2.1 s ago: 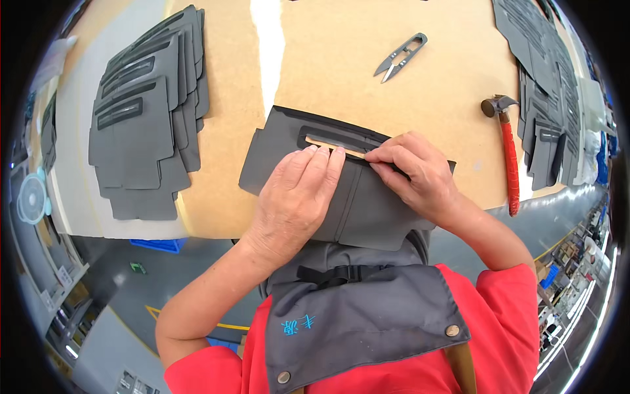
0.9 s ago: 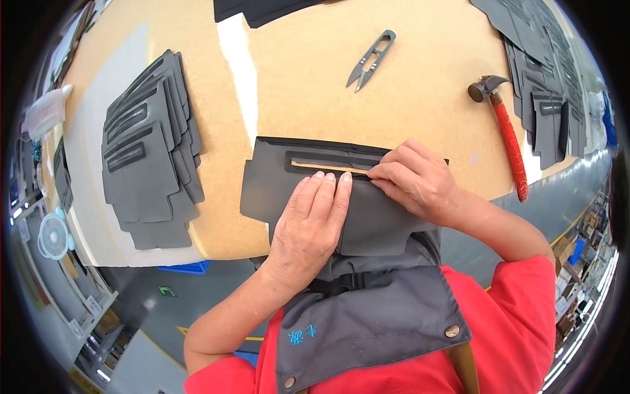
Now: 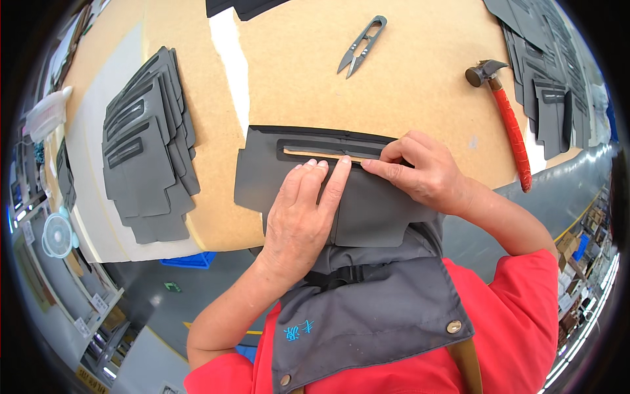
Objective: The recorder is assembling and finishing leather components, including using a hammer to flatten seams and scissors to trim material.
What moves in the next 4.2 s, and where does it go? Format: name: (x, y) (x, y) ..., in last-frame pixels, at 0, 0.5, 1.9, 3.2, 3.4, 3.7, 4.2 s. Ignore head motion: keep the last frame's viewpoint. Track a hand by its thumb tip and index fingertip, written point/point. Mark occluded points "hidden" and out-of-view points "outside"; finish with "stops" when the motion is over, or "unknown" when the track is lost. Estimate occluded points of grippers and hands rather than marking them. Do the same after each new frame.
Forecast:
gray leather panel with open slot and black face: (343, 189) (345, 190) (337, 188) (300, 145) (301, 142) (336, 106) (330, 108)
metal thread snips: (362, 45) (362, 45) (362, 45) (370, 9) (411, 1) stops
left hand: (317, 196)/(343, 161) (316, 201)/(350, 168) (363, 206)/(383, 171) (302, 192)/(329, 167) (284, 163)/(289, 136) (301, 111)/(334, 102) (267, 157)/(260, 153)
right hand: (389, 173)/(372, 162) (397, 180)/(380, 165) (418, 179)/(406, 171) (385, 14)/outside (374, 48)/(365, 32) (347, 169)/(342, 160) (307, 151)/(314, 146)

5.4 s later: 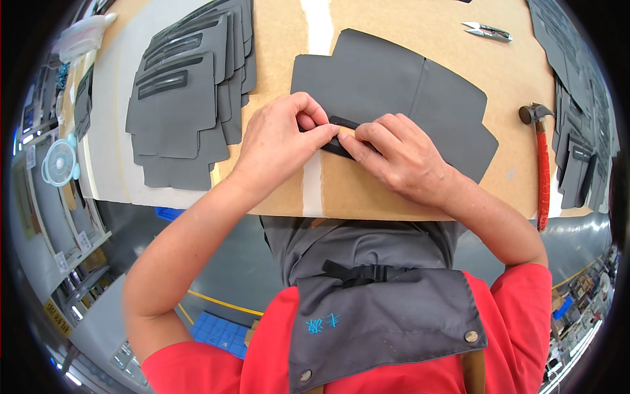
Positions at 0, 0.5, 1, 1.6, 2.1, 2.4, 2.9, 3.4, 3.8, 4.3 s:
left hand: (330, 128)/(315, 127) (317, 128)/(306, 125) (298, 152)/(328, 131) (290, 154)/(320, 132) (316, 163)/(334, 133) (317, 169)/(337, 137) (324, 172)/(344, 139) (333, 180)/(353, 147) (333, 178)/(361, 147) (343, 188)/(376, 161)
right hand: (368, 154)/(352, 134) (367, 151)/(348, 133) (369, 146)/(343, 130) (365, 150)/(347, 134) (370, 148)/(351, 130) (382, 153)/(364, 143) (392, 157)/(378, 142) (396, 165)/(395, 154) (402, 167)/(391, 154) (409, 167)/(406, 158)

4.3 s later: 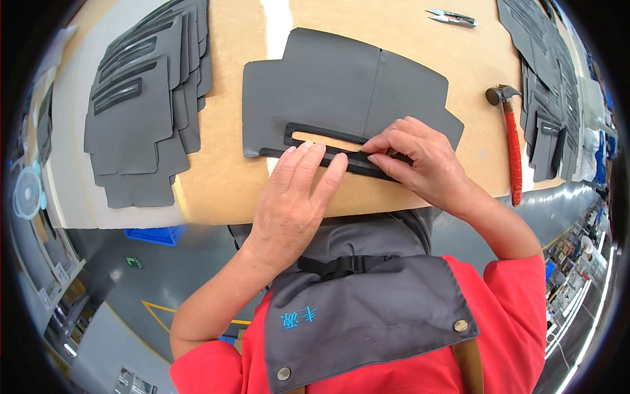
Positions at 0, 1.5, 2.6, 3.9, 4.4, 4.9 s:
gray leather panel with open slot and black face: (358, 104) (363, 109) (364, 113) stops
left hand: (310, 187)/(342, 155) (311, 188)/(350, 159) (305, 191)/(355, 165) (351, 203)/(371, 170) (361, 205)/(388, 175) (368, 206)/(396, 178)
right hand: (377, 157)/(374, 148) (383, 175)/(366, 156) (389, 177)/(375, 162) (408, 182)/(395, 171) (420, 190)/(410, 175) (425, 191)/(414, 178)

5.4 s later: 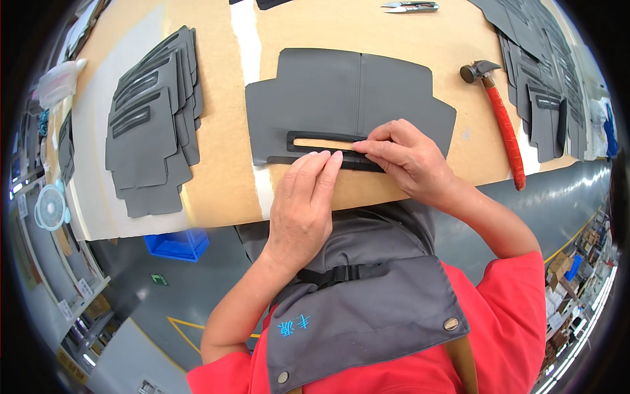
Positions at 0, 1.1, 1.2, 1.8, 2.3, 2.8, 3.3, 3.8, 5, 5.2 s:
gray leather panel with open slot and black face: (354, 111) (355, 117) (354, 118) (351, 115) (350, 112) (352, 108) (352, 108) (358, 128) (334, 94) (339, 93)
red-handled hammer: (502, 118) (502, 118) (502, 118) (502, 118) (502, 118) (502, 118) (502, 118) (502, 118) (399, 141) (411, 150)
left hand: (324, 189)/(337, 155) (316, 194)/(341, 162) (311, 194)/(342, 163) (313, 195)/(341, 161) (309, 187)/(334, 152) (311, 184)/(342, 150) (313, 184)/(341, 149) (328, 193)/(329, 160) (319, 171)/(306, 143) (321, 169)/(308, 141)
right hand: (374, 158)/(359, 146) (388, 178)/(358, 158) (388, 177)/(357, 159) (384, 173)/(360, 157) (384, 139)/(370, 123) (379, 167)/(360, 152) (387, 168)/(366, 153) (409, 203)/(412, 176) (383, 147)/(356, 111) (396, 150)/(381, 110)

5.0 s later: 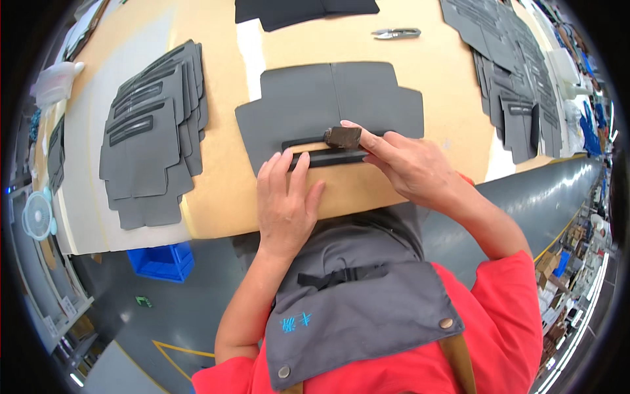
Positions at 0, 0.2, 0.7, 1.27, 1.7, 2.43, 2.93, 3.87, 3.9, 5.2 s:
gray leather panel with open slot and black face: (333, 111) (336, 110) (329, 107) (332, 108) (327, 178) (309, 6) outside stops
red-handled hammer: (394, 153) (405, 159) (427, 154) (473, 126) (479, 126) stops
gray leather panel with black strips: (140, 149) (140, 149) (140, 149) (140, 149) (140, 149) (140, 149) (140, 149) (170, 125) (199, 112) (341, 156)
left hand: (318, 183)/(307, 156) (320, 181)/(309, 154) (312, 178)/(304, 152) (315, 189)/(303, 157) (274, 225)/(279, 213) outside unknown
right hand: (378, 159)/(356, 126) (390, 161)/(380, 125) (401, 159)/(396, 123) (464, 120)/(477, 95) (407, 198)/(405, 190) outside (233, 37)/(228, 32) (197, 57)/(188, 33) (239, 47)/(231, 23) (343, 77)/(341, 64)

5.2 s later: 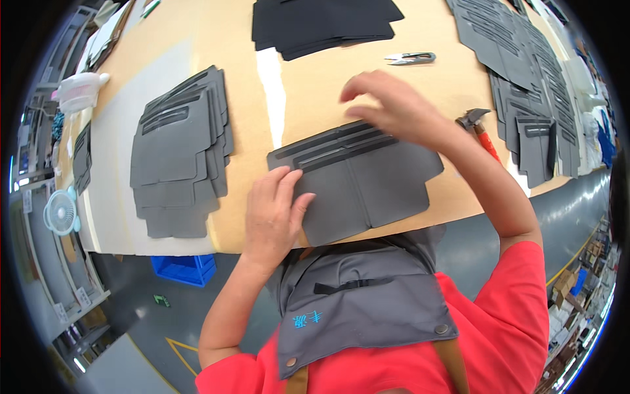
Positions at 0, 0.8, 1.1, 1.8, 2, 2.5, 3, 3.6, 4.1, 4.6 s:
gray leather panel with black strips: (356, 182) (361, 187) (362, 187) (361, 191) (358, 188) (345, 189) (340, 189) (340, 192) stops
left hand: (305, 193)/(296, 169) (317, 186)/(307, 150) (318, 187)/(307, 150) (318, 189)/(305, 152) (316, 184)/(301, 146) (312, 167)/(298, 135) (323, 170)/(312, 137) (344, 175)/(328, 143) (355, 180)/(340, 146) (363, 183)/(350, 148)
right hand: (355, 109)/(353, 95) (329, 144)/(321, 137) (338, 153)/(320, 138) (324, 158)/(299, 139) (336, 148)/(319, 134) (334, 151)/(311, 134) (353, 151)/(333, 136) (360, 154)/(347, 142) (372, 159)/(353, 144) (384, 163)/(362, 149)

